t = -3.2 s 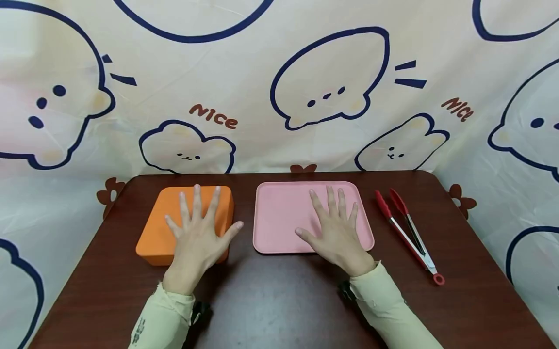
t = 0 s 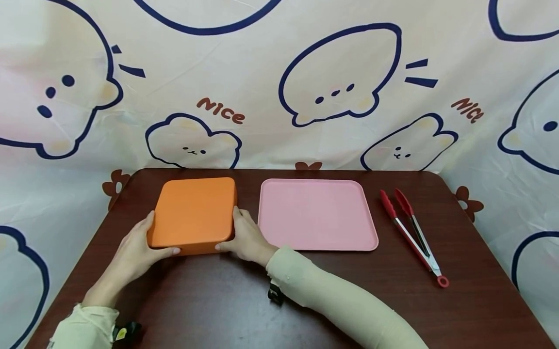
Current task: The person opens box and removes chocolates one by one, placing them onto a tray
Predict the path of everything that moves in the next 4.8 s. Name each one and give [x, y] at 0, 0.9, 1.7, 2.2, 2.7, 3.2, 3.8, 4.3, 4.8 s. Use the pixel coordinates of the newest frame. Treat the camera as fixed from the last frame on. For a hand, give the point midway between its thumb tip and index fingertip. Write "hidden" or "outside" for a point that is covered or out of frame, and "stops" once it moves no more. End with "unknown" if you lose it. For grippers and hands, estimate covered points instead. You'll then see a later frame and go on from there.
orange square lid: [193, 210] [195, 209] [194, 210] [194, 208] [195, 203] [194, 194] [200, 194] [201, 208] [205, 234]
orange square box base: [194, 249] [199, 247] [200, 248] [200, 248] [199, 244] [197, 240] [203, 198] stops
left hand: [160, 229] [163, 227] [162, 228] [159, 224] [162, 218] [160, 207] [154, 204] [157, 209] [158, 231]
right hand: [221, 224] [219, 221] [219, 224] [218, 219] [220, 215] [221, 208] [233, 200] [238, 212] [241, 237]

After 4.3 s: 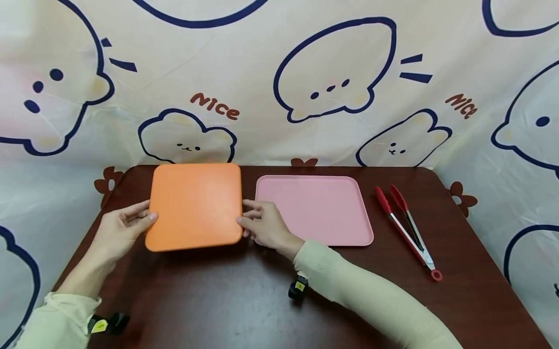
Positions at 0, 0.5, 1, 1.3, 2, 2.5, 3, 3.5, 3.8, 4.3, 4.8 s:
orange square lid: [196, 206] [199, 231] [194, 263] [191, 278] [187, 285] [179, 279] stops
left hand: [150, 206] [152, 229] [148, 259] [142, 276] [142, 282] [134, 276] [137, 274] [136, 262] [134, 230] [140, 196] [142, 180]
right hand: [233, 209] [236, 234] [235, 263] [233, 279] [228, 281] [219, 275] [217, 272] [229, 266] [252, 256] [300, 232] [349, 212]

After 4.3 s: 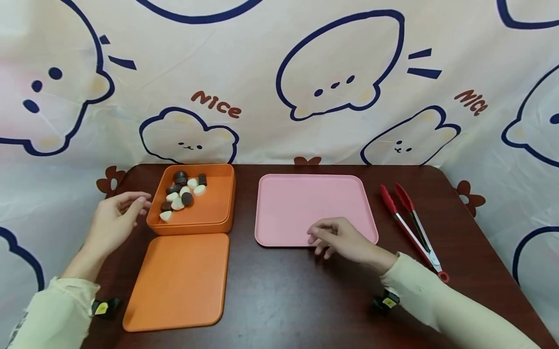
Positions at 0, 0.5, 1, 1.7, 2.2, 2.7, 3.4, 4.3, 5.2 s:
red-tipped metal tongs: [415, 231] [415, 231] [415, 231] [411, 225] [422, 213] [399, 208] [349, 204] [283, 200] [237, 194]
left hand: [141, 196] [144, 180] [154, 182] unknown
right hand: [304, 233] [354, 213] [395, 215] [408, 231] [417, 215] [393, 210] [344, 206] [278, 207] [239, 201]

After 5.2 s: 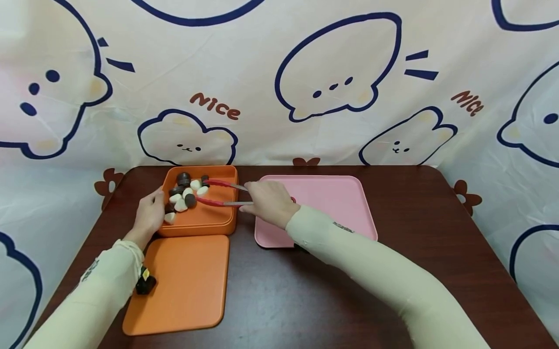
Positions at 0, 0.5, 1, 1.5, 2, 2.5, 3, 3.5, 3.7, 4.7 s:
red-tipped metal tongs: [238, 196] [233, 195] [227, 196] [230, 194] [238, 191] [258, 191] [281, 193] [302, 193] [305, 193] [306, 194]
white chocolate piece: [202, 191] [202, 191] [202, 191] [200, 186] [202, 181] [219, 178] [237, 177] [261, 177] [268, 178] [272, 183]
right hand: [239, 203] [231, 202] [226, 203] [230, 202] [237, 199] [256, 199] [278, 203] [298, 202] [303, 203] [303, 204]

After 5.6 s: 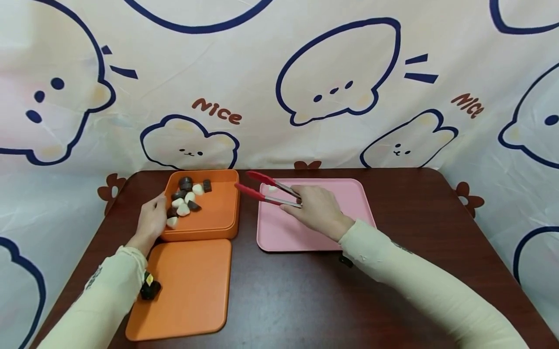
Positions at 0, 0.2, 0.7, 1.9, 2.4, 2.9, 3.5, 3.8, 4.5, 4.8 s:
red-tipped metal tongs: [284, 196] [271, 197] [248, 197] [218, 190] [223, 194] [220, 195] [219, 195] [226, 198] [229, 200] [231, 199]
right hand: [281, 206] [271, 208] [249, 205] [220, 200] [225, 204] [220, 204] [221, 204] [228, 208] stops

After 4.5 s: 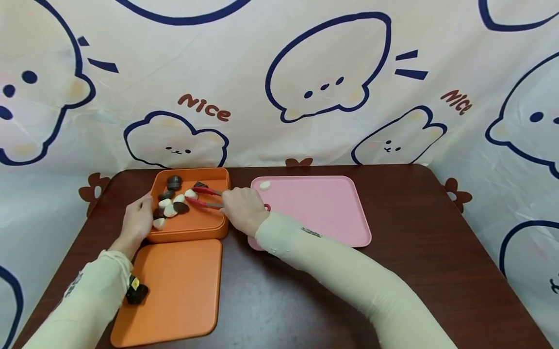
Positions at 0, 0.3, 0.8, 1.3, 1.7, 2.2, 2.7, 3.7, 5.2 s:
red-tipped metal tongs: [218, 200] [221, 198] [233, 196] [258, 200] [276, 201] [293, 201] [309, 198] [304, 195] [214, 201]
white chocolate piece: [190, 194] [186, 191] [194, 185] [219, 187] [236, 187] [253, 185] [273, 182] [281, 184] [281, 184]
right hand: [221, 210] [221, 207] [235, 205] [259, 205] [275, 208] [292, 210] [308, 206] [302, 204] [215, 208]

